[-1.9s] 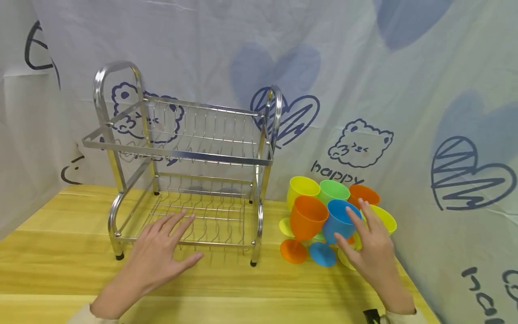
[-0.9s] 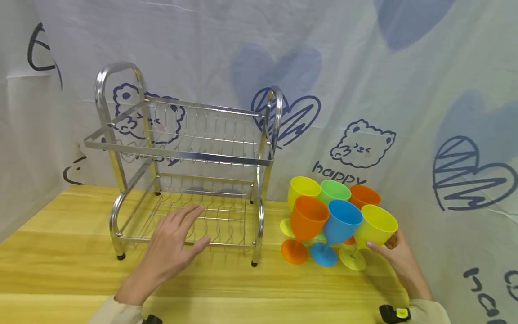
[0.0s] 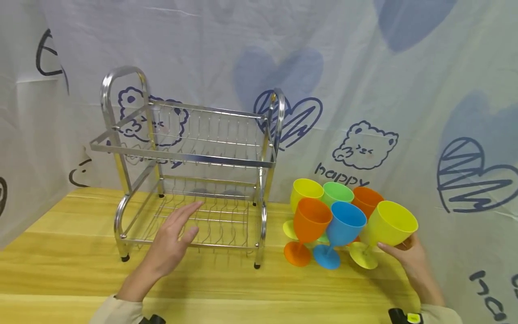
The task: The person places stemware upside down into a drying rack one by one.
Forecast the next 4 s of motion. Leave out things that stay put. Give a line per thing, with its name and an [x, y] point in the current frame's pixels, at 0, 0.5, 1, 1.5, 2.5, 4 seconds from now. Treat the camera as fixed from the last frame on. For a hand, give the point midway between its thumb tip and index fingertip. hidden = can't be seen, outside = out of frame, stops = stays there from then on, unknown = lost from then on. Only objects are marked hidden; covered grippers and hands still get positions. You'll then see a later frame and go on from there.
yellow plastic goblet: [388, 229] [396, 224] [377, 224] [352, 229] [302, 239] [289, 249]
left hand: [202, 210] [198, 207] [204, 209] [218, 211] [256, 222] [268, 235]
right hand: [378, 227] [385, 223] [370, 220] [352, 227] [301, 235] [284, 243]

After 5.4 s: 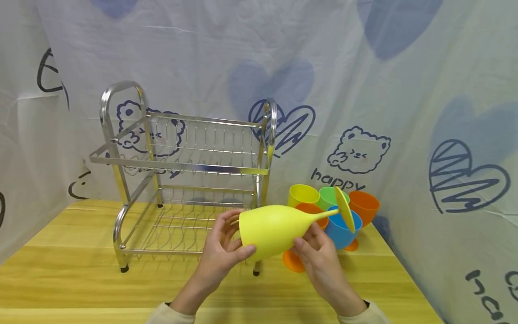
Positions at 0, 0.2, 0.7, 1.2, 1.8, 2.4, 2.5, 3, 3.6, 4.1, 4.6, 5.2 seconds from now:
yellow plastic goblet: [285, 229] [285, 228] [294, 224] [295, 214] [289, 193] [274, 167] [272, 161] [237, 129] [208, 118] [176, 124] [163, 131] [153, 136]
left hand: [249, 225] [247, 220] [187, 182] [97, 131] [111, 138] [117, 143] stops
right hand: [289, 221] [291, 220] [300, 219] [303, 209] [300, 188] [285, 161] [284, 156] [251, 129] [219, 117] [184, 119] [171, 126] [157, 136]

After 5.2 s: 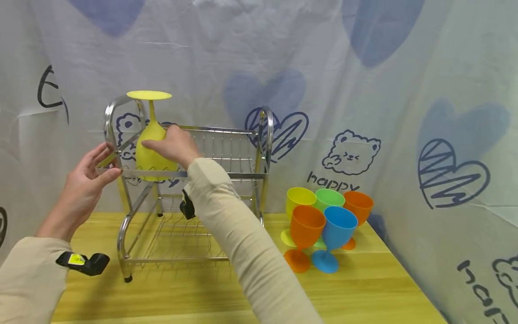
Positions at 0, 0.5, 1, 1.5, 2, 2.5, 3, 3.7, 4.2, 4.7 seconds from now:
blue plastic goblet: [337, 231] [337, 231] [337, 231] [337, 231] [337, 231] [337, 231] [337, 231] [337, 231] [349, 230] [351, 229]
left hand: [122, 156] [119, 157] [116, 160] [123, 172] [141, 183] [163, 193] [176, 201] [198, 210] [215, 215] [219, 219]
right hand: [158, 145] [162, 148] [161, 132] [221, 137] [299, 166] [331, 194] [344, 207] [336, 226] [333, 230] [339, 229]

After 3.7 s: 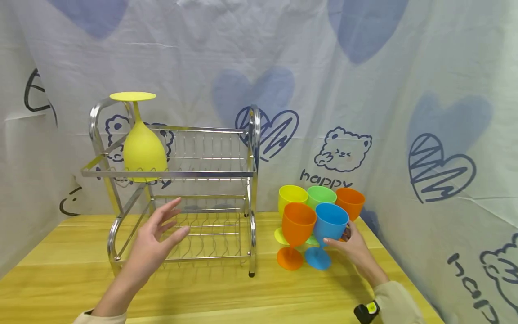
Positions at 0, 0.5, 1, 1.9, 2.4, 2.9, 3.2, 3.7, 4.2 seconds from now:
blue plastic goblet: [329, 229] [331, 228] [332, 226] [319, 222] [296, 232] [285, 240] [282, 245] [284, 244] [283, 230]
left hand: [187, 211] [204, 215] [208, 219] [232, 223] [250, 226] [267, 230] [271, 233] [269, 233] [256, 222]
right hand: [328, 224] [325, 228] [331, 227] [321, 224] [304, 230] [289, 238] [284, 241] [284, 241] [288, 237]

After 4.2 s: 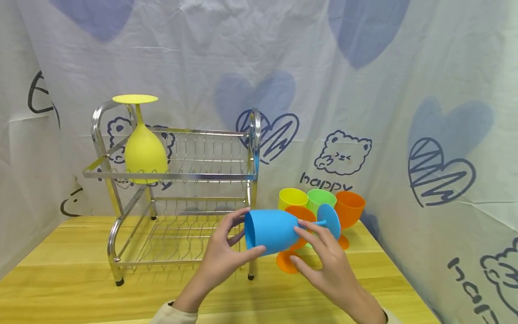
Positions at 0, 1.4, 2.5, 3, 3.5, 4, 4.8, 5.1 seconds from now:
blue plastic goblet: [281, 230] [285, 222] [275, 145] [234, 126] [207, 130] [196, 146] [191, 150] [191, 150]
left hand: [256, 224] [249, 220] [101, 157] [108, 157] stops
right hand: [288, 239] [293, 214] [283, 142] [244, 124] [214, 122] [200, 136] [200, 139] [210, 133]

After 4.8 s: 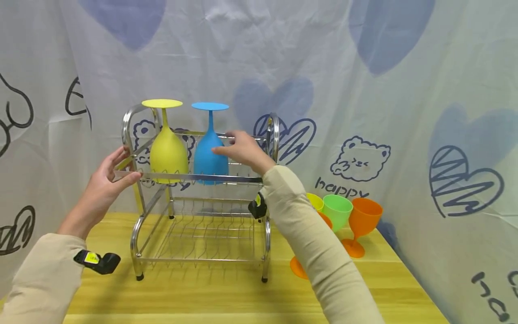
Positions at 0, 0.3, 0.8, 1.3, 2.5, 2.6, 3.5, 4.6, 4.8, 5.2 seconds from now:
orange plastic goblet: [324, 222] [324, 222] [324, 222] [324, 222] [324, 222] [313, 236] [309, 235] [298, 250] [298, 246] [290, 227]
left hand: [135, 158] [136, 160] [137, 167] [136, 181] [217, 212] [221, 213] [256, 229] [278, 243] [275, 238] [264, 224]
right hand: [220, 142] [230, 136] [297, 161] [320, 197] [310, 236] [311, 235] [308, 234] [291, 250] [293, 246] [298, 241]

